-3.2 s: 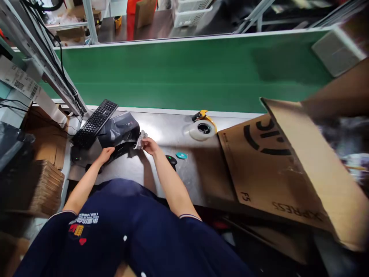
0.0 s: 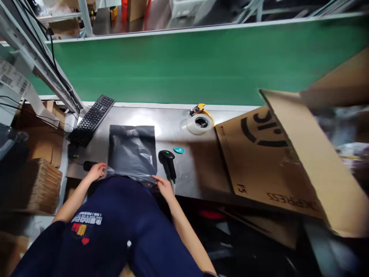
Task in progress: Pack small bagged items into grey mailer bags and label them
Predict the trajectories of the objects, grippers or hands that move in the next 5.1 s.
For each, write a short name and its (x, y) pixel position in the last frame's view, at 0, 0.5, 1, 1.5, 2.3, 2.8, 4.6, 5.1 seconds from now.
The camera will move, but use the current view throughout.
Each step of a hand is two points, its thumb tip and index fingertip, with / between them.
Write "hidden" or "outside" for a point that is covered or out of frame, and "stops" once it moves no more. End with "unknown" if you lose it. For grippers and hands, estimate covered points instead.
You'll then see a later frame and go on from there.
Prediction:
left hand: (104, 168)/(108, 165) (108, 179)/(121, 170) (106, 178)/(116, 169) (121, 159)/(123, 156) (118, 166)/(119, 157) unknown
right hand: (156, 181)/(151, 175) (158, 172)/(150, 169) (150, 185)/(141, 172) (162, 177)/(152, 169) (155, 166)/(157, 159) (108, 180)/(105, 176) outside (154, 192)/(145, 177)

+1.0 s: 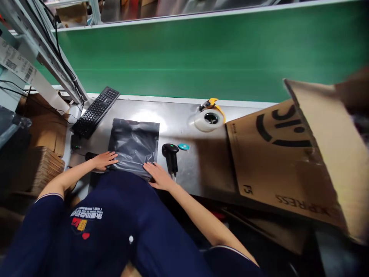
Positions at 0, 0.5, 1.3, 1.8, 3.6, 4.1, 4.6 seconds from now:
grey mailer bag: (134, 146) (138, 145) (134, 144) (134, 145) (132, 145) (132, 150) (129, 152)
left hand: (107, 169)/(117, 161) (123, 152)/(125, 148) (120, 158)/(121, 150) unknown
right hand: (151, 178)/(143, 166) (163, 172)/(154, 163) (157, 161)/(160, 154) (109, 171)/(107, 167) outside (154, 186)/(145, 170) (151, 178)/(148, 175)

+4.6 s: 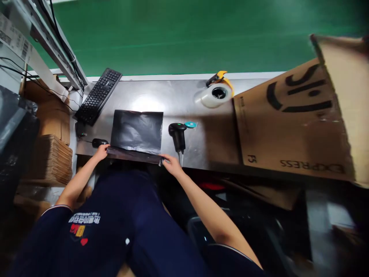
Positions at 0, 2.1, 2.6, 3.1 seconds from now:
grey mailer bag: (137, 135) (141, 132) (141, 132) (146, 135)
white shipping label: (14, 39) (4, 45) (5, 49) (90, 61)
left hand: (109, 150)/(113, 150) outside outside (103, 68)/(104, 71)

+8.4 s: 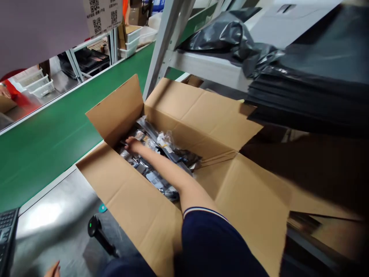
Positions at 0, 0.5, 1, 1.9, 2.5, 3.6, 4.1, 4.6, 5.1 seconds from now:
small item in clear bag: hidden (139, 140) (149, 141) outside outside outside outside outside outside
black keyboard: (6, 239) (6, 239) (6, 239) (6, 239) (6, 239) (6, 239) (15, 242) (24, 245) (19, 265)
right hand: (126, 148)/(127, 146) (136, 139)/(139, 135) (145, 138)/(137, 139) outside outside outside unknown

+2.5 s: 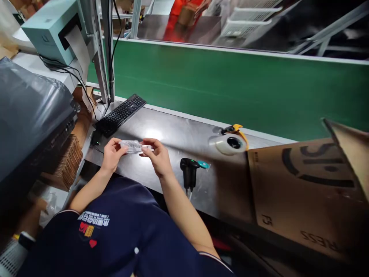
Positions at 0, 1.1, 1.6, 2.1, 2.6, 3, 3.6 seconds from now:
small item in clear bag: (134, 146) (126, 129) (123, 130) (121, 130) (94, 146) (96, 155) (96, 157)
black keyboard: (121, 115) (121, 115) (126, 118) (133, 121) (131, 126) stops
left hand: (131, 147)/(121, 143) (120, 125)/(116, 128) unknown
right hand: (139, 147)/(142, 143) (144, 149)/(145, 151) unknown

